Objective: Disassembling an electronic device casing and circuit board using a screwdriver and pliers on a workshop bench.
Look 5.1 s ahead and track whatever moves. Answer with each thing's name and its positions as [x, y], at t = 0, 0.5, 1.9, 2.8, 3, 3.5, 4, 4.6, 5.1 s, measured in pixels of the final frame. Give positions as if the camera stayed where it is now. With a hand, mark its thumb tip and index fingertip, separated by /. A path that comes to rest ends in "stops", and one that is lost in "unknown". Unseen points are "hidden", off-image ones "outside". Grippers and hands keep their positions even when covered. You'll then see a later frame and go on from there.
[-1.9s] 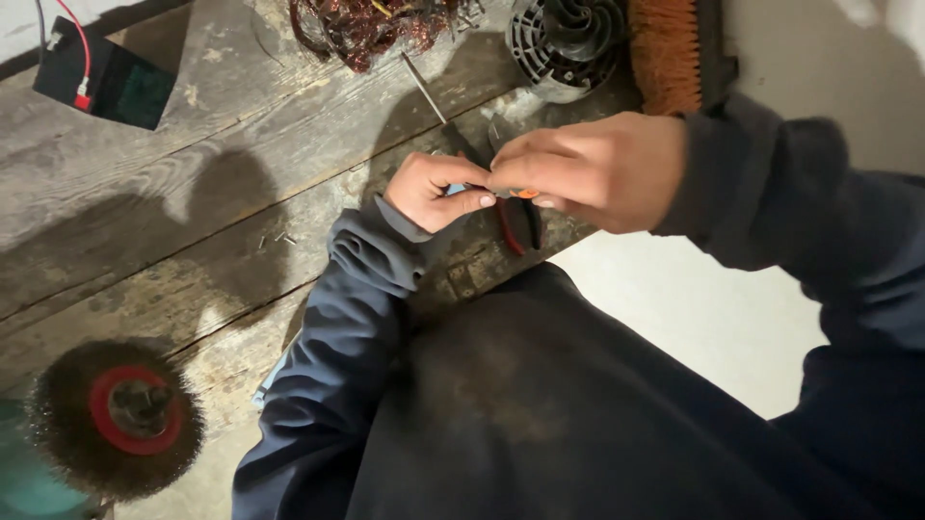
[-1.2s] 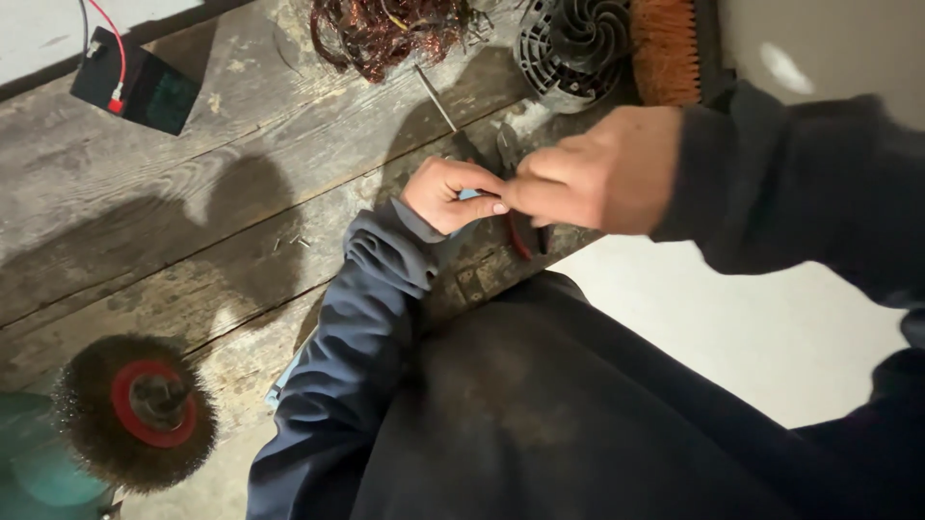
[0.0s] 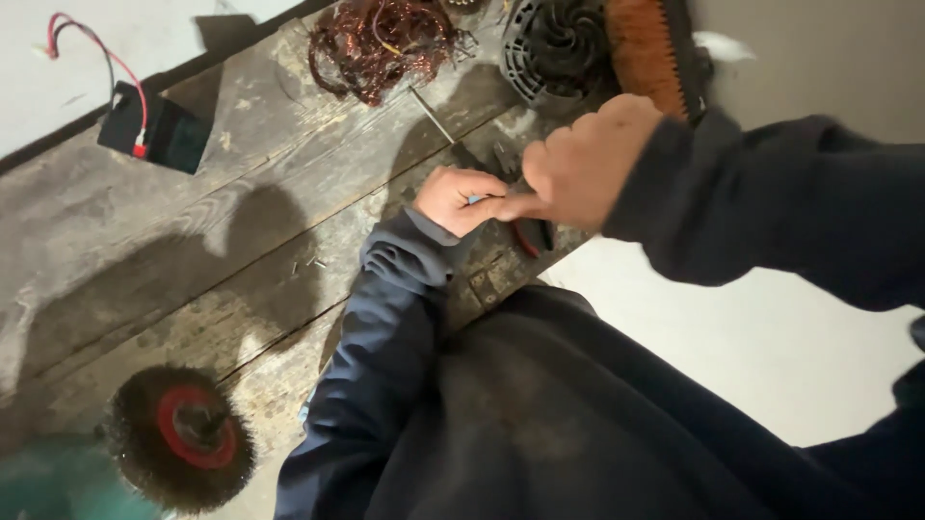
orange and black screwdriver: [523, 191] [532, 199] [540, 198] [530, 196] [542, 191] [552, 196] [561, 196] [622, 152] [646, 153]
left hand: [513, 204]/[507, 199] [513, 210]/[512, 200] [517, 211]/[520, 203] [520, 209]/[524, 199] [525, 209]/[528, 201] [526, 211]/[530, 203] [525, 213]/[530, 202] [542, 193]/[549, 179] [549, 199]/[556, 186]
right hand: [519, 205]/[580, 172] [537, 218]/[589, 180] [548, 208]/[584, 177] [573, 196]/[525, 186] [538, 200]/[542, 151] [559, 204]/[578, 177] [574, 209]/[608, 172] [643, 179]/[660, 146] [676, 177]/[682, 162]

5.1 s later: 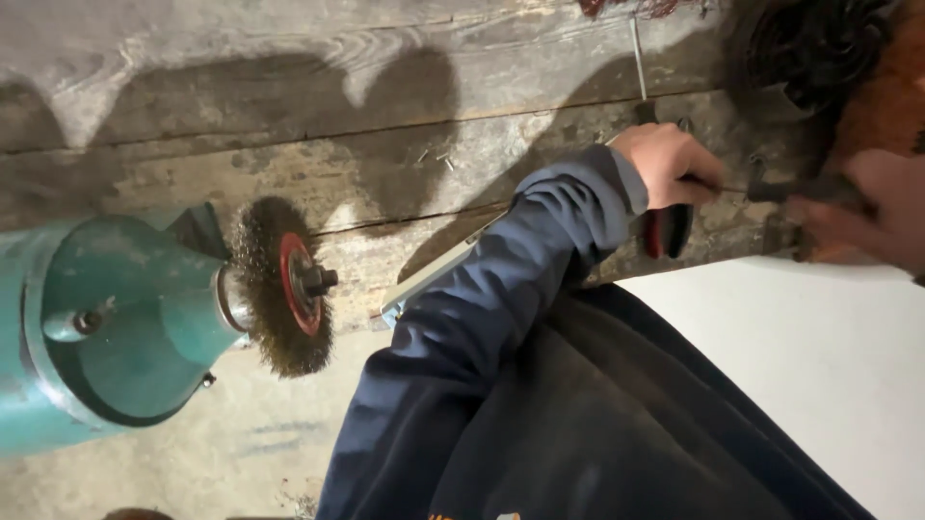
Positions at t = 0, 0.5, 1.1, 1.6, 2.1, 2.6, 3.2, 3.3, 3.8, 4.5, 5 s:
orange and black screwdriver: [788, 191] [780, 183] [767, 192] [770, 188] [804, 189] [825, 178] [832, 175] [818, 175] [802, 171] [907, 216] [774, 207]
left hand: [707, 196]/[718, 186] [708, 192]/[722, 182] [710, 197]/[719, 186] [711, 195]/[720, 186] [721, 189]/[732, 181] [725, 191]/[737, 183] [725, 183]/[742, 173] [722, 182]/[738, 172] [725, 181]/[732, 173] [662, 170]/[689, 134] [625, 302]/[631, 278]
right hand: [809, 227]/[818, 215] [797, 224]/[804, 201] [814, 256]/[779, 189] [804, 215]/[803, 155] [794, 198]/[828, 163] [813, 187]/[823, 176] [828, 181]/[839, 174] [810, 188]/[834, 153] [799, 194]/[816, 173] [886, 241]/[924, 202] [757, 200]/[772, 184]

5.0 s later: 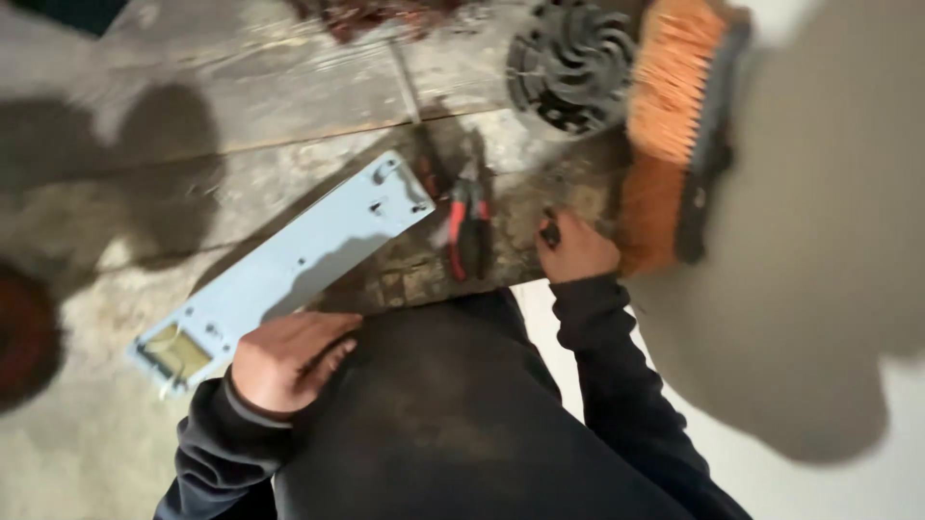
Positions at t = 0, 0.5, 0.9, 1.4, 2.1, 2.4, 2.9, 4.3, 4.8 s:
orange and black screwdriver: [551, 231] [560, 209] [602, 186] [586, 211] [265, 369] [239, 389] [227, 350] [60, 423] [81, 418]
left hand: [345, 338]/[349, 314] [349, 382]/[345, 361] [326, 398]/[325, 378] [263, 415]/[263, 392] [247, 373]/[246, 361] [238, 381]/[238, 366] [203, 392]/[193, 383] [175, 365]/[174, 337] [188, 361]/[177, 336]
right hand: [534, 225]/[546, 209] [545, 215]/[563, 207] [586, 196]/[613, 186] [555, 227]/[574, 211] [248, 368]/[234, 355] [231, 392]/[207, 376] [227, 338]/[195, 332] outside/[117, 436] [31, 469]/[126, 432]

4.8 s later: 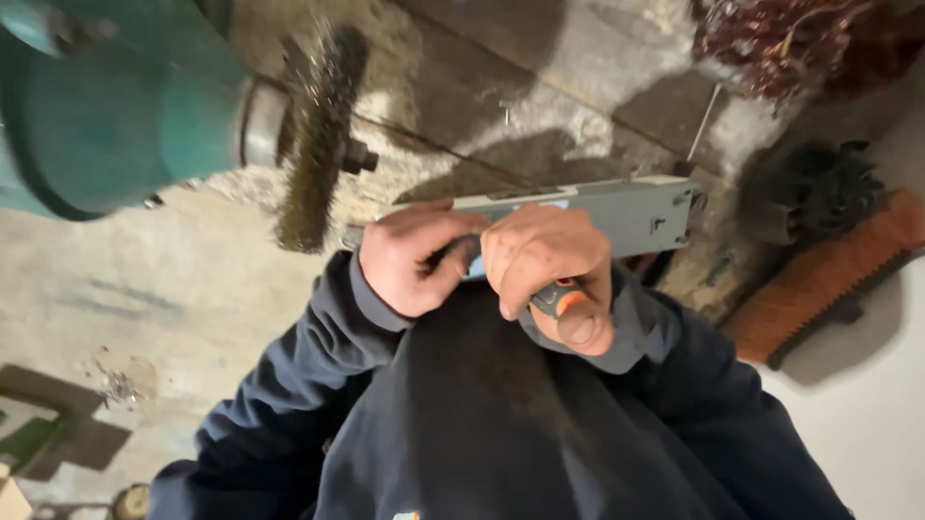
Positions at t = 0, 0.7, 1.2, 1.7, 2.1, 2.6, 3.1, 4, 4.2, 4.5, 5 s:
orange and black screwdriver: [555, 296] [493, 230] [517, 232] [462, 201] [460, 177] [485, 210] [505, 215] [501, 222] [501, 230] [500, 233] [490, 232]
left hand: [460, 248]/[479, 222] [447, 219]/[463, 206] [429, 174]/[434, 155] [423, 148]/[422, 135] [444, 158]/[449, 154] [451, 208]/[466, 183] [461, 198]/[479, 181] [464, 202]/[472, 187] [468, 199]/[468, 191] [477, 215]/[485, 191] [476, 213]/[479, 193]
right hand: [586, 341]/[515, 315] [443, 238]/[469, 219] [470, 260]/[442, 202] [458, 213]/[427, 150] [437, 188]/[461, 149] [456, 250]/[486, 199] [472, 245]/[516, 201] [495, 250]/[549, 216] [516, 262]/[533, 176] [525, 267]/[546, 213] [499, 266]/[534, 214]

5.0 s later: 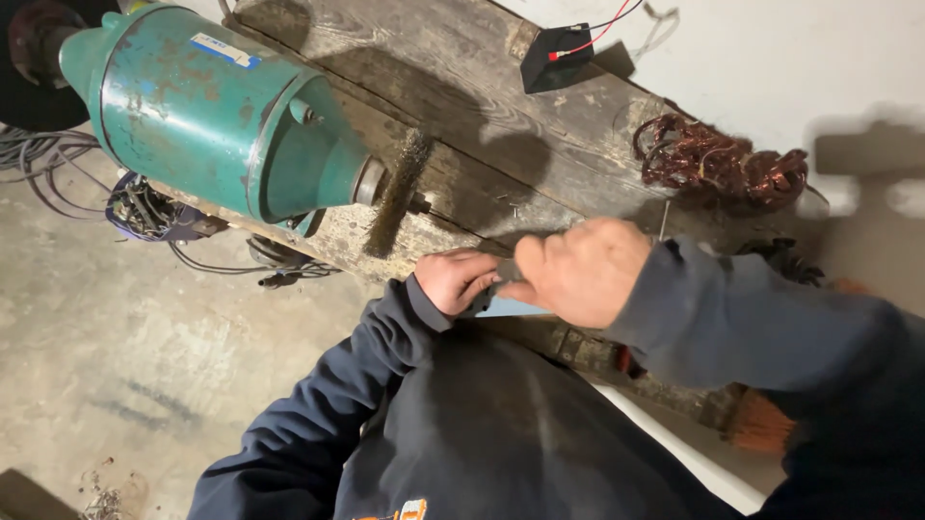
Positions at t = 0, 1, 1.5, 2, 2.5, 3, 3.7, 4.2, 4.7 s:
orange and black screwdriver: [507, 272] [518, 276] [531, 275] [529, 275] [525, 275] [532, 274] [760, 406] [739, 465] [789, 412]
left hand: [497, 280]/[500, 268] [505, 281]/[513, 266] [504, 278]/[515, 259] [505, 277]/[520, 261] [511, 276]/[520, 261] [504, 276]/[518, 258] [499, 222]/[518, 213] [494, 212]/[489, 212] [498, 322]/[507, 312]
right hand: [513, 296]/[538, 263] [515, 307]/[561, 271] [529, 307]/[587, 284] [518, 297]/[575, 272] [520, 305]/[582, 279] [523, 297]/[582, 278] [804, 447]/[805, 400] [771, 482]/[762, 452] [769, 412]/[780, 392]

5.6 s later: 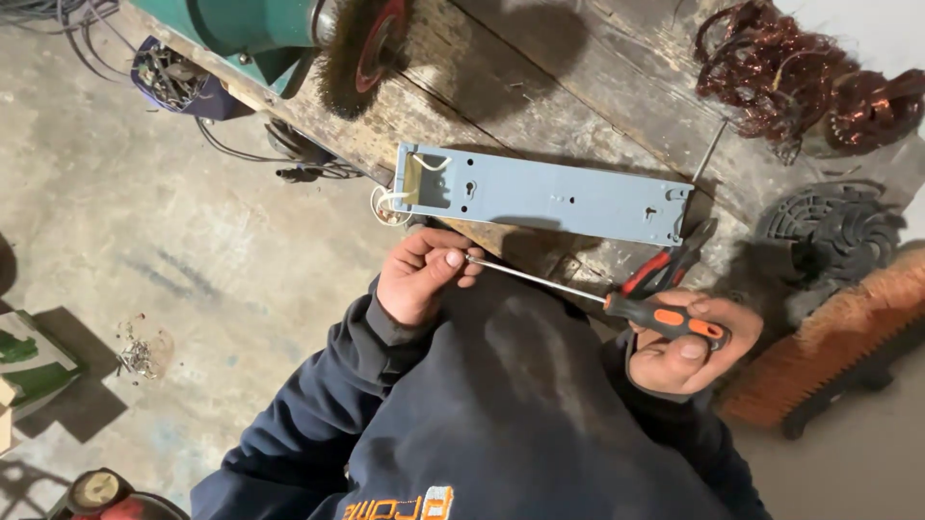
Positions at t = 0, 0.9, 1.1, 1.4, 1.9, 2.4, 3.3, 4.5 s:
orange and black screwdriver: [636, 309] [630, 331] [615, 331] [604, 321] [549, 221] [508, 235] [493, 236] [497, 269]
small metal screw: [468, 257] [475, 271] [475, 275] hidden hidden hidden hidden hidden
left hand: [450, 255]/[462, 244] [469, 274]/[478, 268] [469, 280]/[475, 269] [470, 277]/[475, 263] [467, 229]/[467, 213] [468, 243]/[473, 229] [464, 243]/[471, 224] [471, 249]/[481, 239]
right hand: [699, 338]/[703, 300] [683, 373]/[712, 332] [662, 373]/[695, 332] [637, 356]/[665, 319] [540, 238]/[554, 186] [507, 250]/[510, 214] [492, 253]/[491, 213] [479, 301]/[545, 265]

